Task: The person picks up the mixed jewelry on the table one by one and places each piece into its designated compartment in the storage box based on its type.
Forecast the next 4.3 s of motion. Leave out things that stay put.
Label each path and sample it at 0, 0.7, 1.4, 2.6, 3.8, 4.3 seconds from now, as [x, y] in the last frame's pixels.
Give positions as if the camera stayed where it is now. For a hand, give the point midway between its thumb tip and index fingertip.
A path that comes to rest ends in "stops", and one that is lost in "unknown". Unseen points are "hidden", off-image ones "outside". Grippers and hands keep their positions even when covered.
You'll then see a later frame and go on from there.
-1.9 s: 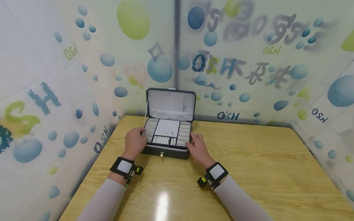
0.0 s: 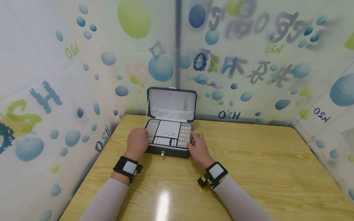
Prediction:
left hand: [143, 136] [143, 135] [141, 133] [144, 116] [145, 114] unknown
right hand: [187, 136] [188, 136] [191, 132] [190, 123] [191, 122] unknown

